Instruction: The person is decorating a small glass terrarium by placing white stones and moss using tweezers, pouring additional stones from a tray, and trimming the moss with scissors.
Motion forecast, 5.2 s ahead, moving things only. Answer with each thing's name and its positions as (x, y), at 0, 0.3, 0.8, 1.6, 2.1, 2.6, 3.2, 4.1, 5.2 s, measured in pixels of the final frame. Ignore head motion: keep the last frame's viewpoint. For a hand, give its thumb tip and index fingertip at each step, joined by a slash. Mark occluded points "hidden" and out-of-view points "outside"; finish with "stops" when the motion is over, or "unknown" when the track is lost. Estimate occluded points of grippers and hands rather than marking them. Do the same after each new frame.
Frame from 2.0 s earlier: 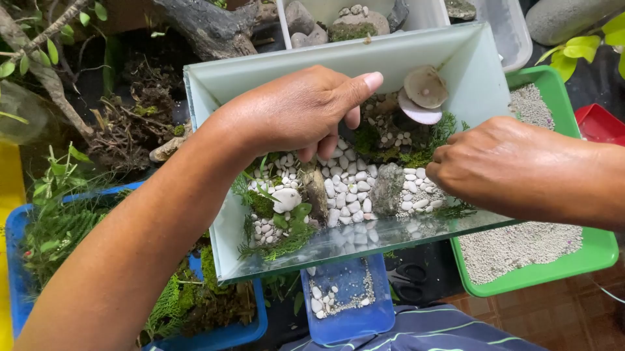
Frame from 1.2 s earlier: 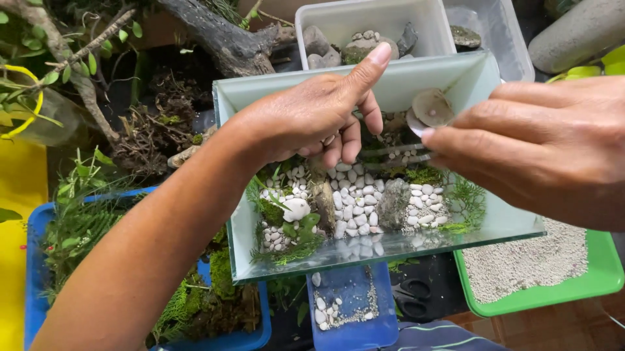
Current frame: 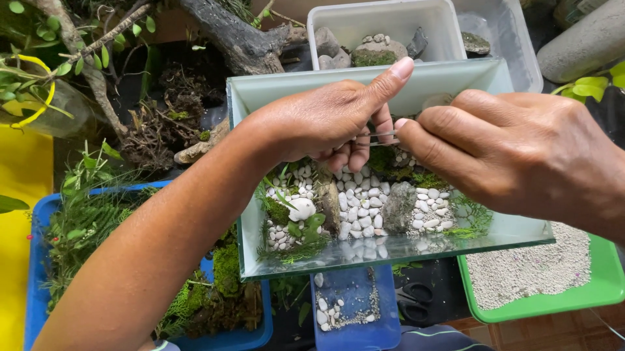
metal tweezers: (379, 138) (381, 137) (382, 138) hidden hidden hidden (394, 154) (365, 152) (402, 168)
left hand: (408, 63)/(384, 147) (408, 63)/(384, 146) (404, 64)/(382, 146) (406, 84)/(375, 151) (409, 88)/(374, 152) (406, 85)/(376, 153) (405, 72)/(381, 153) (403, 73)/(374, 149) (403, 77)/(372, 147)
right hand: (425, 130)/(412, 128) (428, 128)/(416, 130) (429, 135)/(415, 131) (482, 199)/(471, 210) (483, 199)/(479, 209) (477, 202)/(472, 210) (437, 154)/(421, 142) (406, 151)/(387, 141) (461, 177)/(432, 156)

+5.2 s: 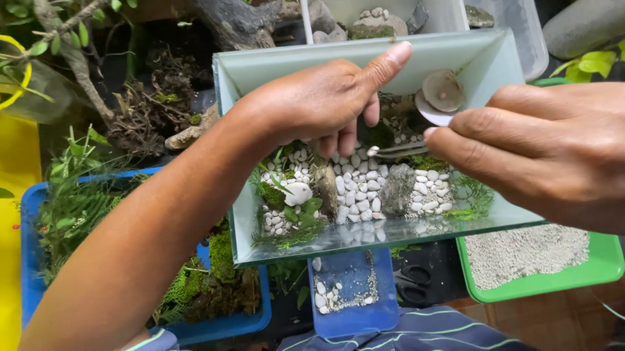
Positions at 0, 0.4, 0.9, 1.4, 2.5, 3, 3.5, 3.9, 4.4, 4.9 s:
metal tweezers: (403, 149) hidden hidden hidden (383, 134) (371, 129) (369, 130) (422, 158) hidden hidden
left hand: (405, 50)/(371, 129) (407, 71)/(368, 133) (410, 76)/(368, 137) (410, 78)/(368, 139) (401, 31)/(381, 131) (399, 37)/(374, 128) (399, 37)/(373, 131) (401, 49)/(370, 126) (405, 59)/(368, 133) (407, 63)/(371, 135)
right hand: (465, 158)/(435, 136) (484, 182)/(479, 192) (479, 178)/(469, 187) (486, 179)/(470, 192) (403, 147)/(408, 126) (389, 138)/(397, 124) (388, 138)/(400, 128) (446, 159)/(457, 149) (483, 182)/(479, 197) (484, 182)/(479, 197)

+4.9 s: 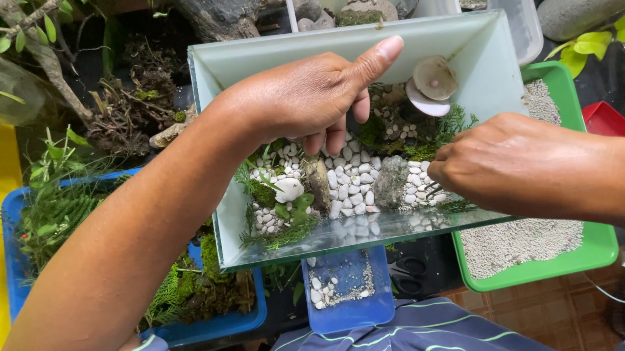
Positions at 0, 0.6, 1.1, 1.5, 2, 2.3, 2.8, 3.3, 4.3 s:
metal tweezers: hidden hidden (371, 118) (358, 113) (354, 117) (352, 114) (432, 151) hidden hidden
left hand: (395, 46)/(360, 124) (395, 45)/(361, 126) (384, 4)/(373, 112) (387, 13)/(363, 117) (399, 17)/(357, 122) (395, 14)/(359, 122) (313, 108)/(319, 131) (328, 344)/(269, 336) (330, 278)/(338, 261)
right hand: (478, 169)/(474, 184) (480, 169)/(470, 185) (390, 129)/(398, 113) (380, 115)/(396, 108) (368, 118)/(380, 112) (373, 113)/(385, 113) (493, 134)/(508, 156) (471, 159)/(477, 173) (480, 159)/(475, 175)

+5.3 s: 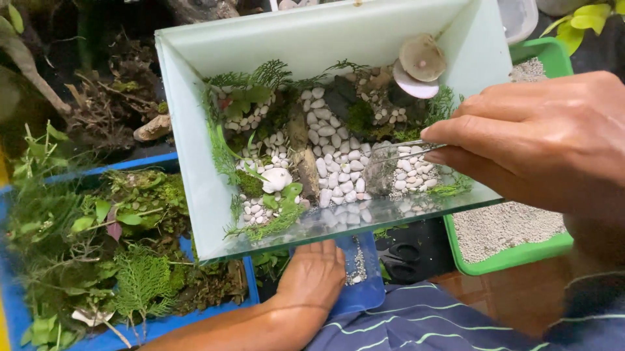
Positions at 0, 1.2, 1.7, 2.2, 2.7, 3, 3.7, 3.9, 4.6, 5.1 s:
metal tweezers: (414, 149) (474, 146) (495, 161) (487, 159) (472, 161) (480, 163) (483, 150) (483, 156) (441, 158) (429, 164)
left hand: (325, 261)/(323, 266) (341, 297)/(332, 305) (330, 304)/(332, 301) (335, 300)/(336, 302) (366, 273)/(363, 278) (346, 289)/(348, 280) (353, 267)/(347, 266) (337, 257)/(334, 270) (331, 267)/(324, 275) (361, 277)/(351, 276)
right hand: (433, 156)/(433, 134) (496, 164)/(493, 132) (533, 180)/(522, 140) (519, 172)/(511, 138) (498, 179)/(494, 142) (504, 178)/(500, 142) (502, 168)/(502, 140) (502, 174)/(501, 141) (469, 170)/(463, 139) (454, 176)/(447, 149)

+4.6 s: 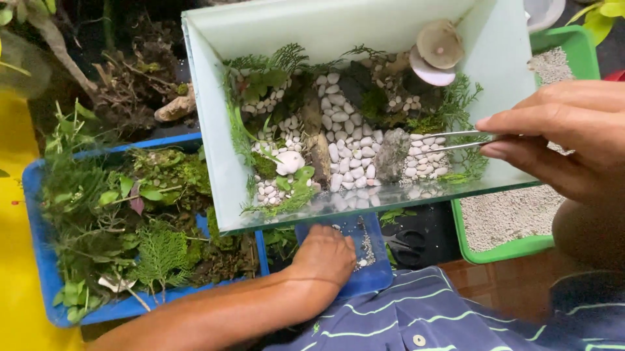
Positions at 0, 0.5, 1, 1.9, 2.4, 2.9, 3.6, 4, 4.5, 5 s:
metal tweezers: (457, 140) (445, 144) (440, 140) (462, 136) (466, 137) (472, 138) (460, 151) (453, 149) (447, 147) (454, 151)
left hand: (341, 248)/(333, 256) (370, 258)/(359, 257) (368, 276)/(368, 269) (350, 273)/(357, 268) (348, 274)/(350, 281) (371, 254)/(386, 257) (356, 252)/(356, 255) (367, 253)/(362, 261) (370, 253)/(371, 255) (376, 275)/(370, 276)
right hand: (484, 152)/(480, 121) (469, 156)/(464, 130) (469, 155)/(461, 125) (488, 145)/(484, 122) (493, 149)/(489, 123) (498, 151)/(492, 120) (488, 165)/(480, 131) (481, 159)/(473, 131) (473, 158)/(470, 132) (482, 164)/(476, 135)

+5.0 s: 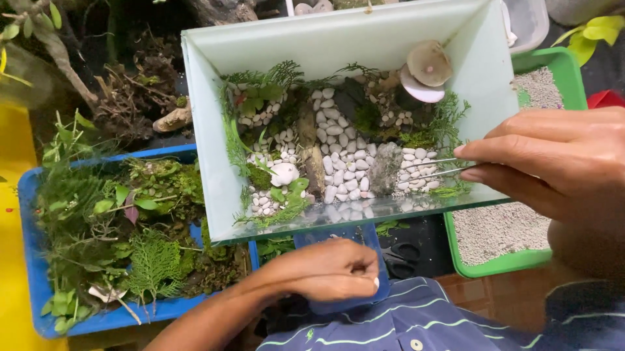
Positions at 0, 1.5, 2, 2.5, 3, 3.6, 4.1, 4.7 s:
metal tweezers: (439, 167) (429, 164) (440, 160) (445, 157) (463, 127) (385, 143) (346, 138) (346, 135)
handful of white pebbles: hidden hidden hidden hidden (317, 128) hidden hidden (335, 105)
left hand: (367, 287)/(361, 288) (363, 262)/(354, 276) (358, 257)/(353, 266) (394, 314)/(347, 323) (377, 51)/(362, 127) (383, 25)/(380, 104) (360, 8)/(370, 74) (362, 12)/(373, 79)
right hand: (465, 180)/(459, 153) (455, 177)/(449, 148) (469, 173)/(461, 142) (469, 168)/(466, 143) (493, 143)/(493, 102) (413, 152)/(414, 130) (378, 145)/(374, 138) (372, 149)/(382, 147)

